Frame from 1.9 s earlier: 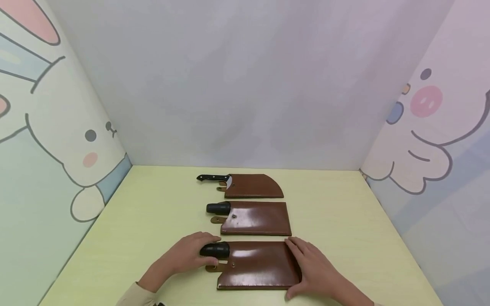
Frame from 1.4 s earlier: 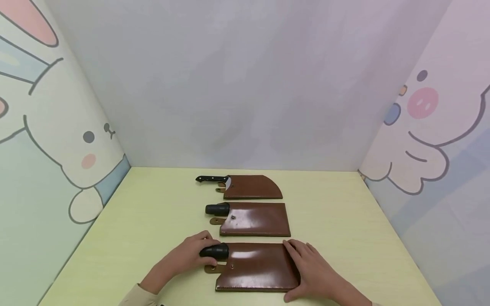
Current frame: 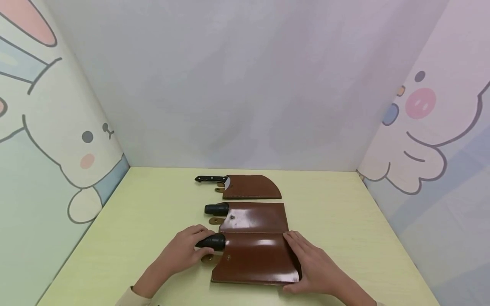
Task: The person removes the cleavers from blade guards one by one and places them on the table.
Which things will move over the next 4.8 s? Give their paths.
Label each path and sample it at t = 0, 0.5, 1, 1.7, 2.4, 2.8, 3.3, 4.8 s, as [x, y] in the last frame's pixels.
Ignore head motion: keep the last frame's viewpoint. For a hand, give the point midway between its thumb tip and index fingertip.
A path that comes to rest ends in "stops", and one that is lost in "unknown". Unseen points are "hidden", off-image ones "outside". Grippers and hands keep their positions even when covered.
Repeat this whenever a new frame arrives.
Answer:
black-bladed cleaver: [214, 242] [215, 243] [218, 248] [217, 253] [214, 255] [212, 256] [210, 256] [199, 262]
rectangular brown leather blade guard: [257, 258] [260, 258] [265, 259] [273, 260] [282, 262] [285, 263] [291, 264] [303, 268]
left hand: [213, 247] [207, 246] [200, 244] [194, 246] [184, 247] [180, 248] [172, 249] [164, 255]
right hand: [285, 264] [288, 264] [294, 264] [301, 266] [310, 269] [313, 271] [319, 271] [330, 274]

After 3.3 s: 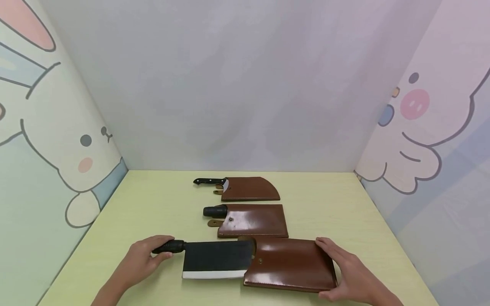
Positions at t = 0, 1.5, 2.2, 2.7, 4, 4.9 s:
black-bladed cleaver: [209, 258] [198, 264] stops
rectangular brown leather blade guard: [290, 264] [302, 269] stops
left hand: [171, 251] [163, 258] [165, 256] [182, 235] [216, 213] [220, 216]
right hand: [318, 271] [329, 274] [327, 268] [315, 245] [276, 223] [271, 225]

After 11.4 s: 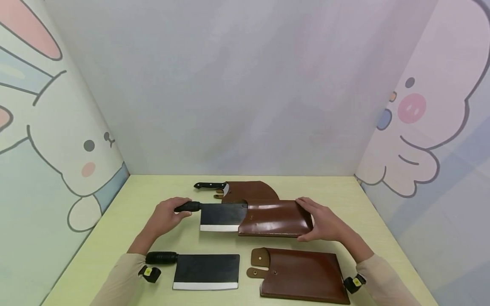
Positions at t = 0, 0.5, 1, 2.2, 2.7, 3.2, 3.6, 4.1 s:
black-bladed cleaver: [217, 216] [215, 217] [213, 219] [207, 226] stops
rectangular brown leather blade guard: [276, 218] [278, 219] [282, 219] [291, 224] [292, 226] [288, 227] stops
left hand: [188, 210] [185, 210] [179, 212] [173, 221] [174, 224] [177, 218] [185, 204] [191, 192]
right hand: [299, 222] [301, 223] [305, 224] [313, 228] [312, 230] [309, 221] [302, 209] [289, 197]

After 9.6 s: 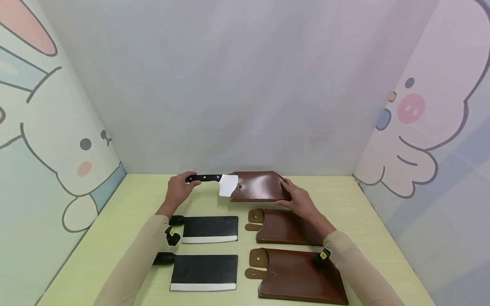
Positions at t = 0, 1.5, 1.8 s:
left hand: [196, 179] [183, 180] [181, 180]
right hand: [279, 193] [287, 191] [290, 192]

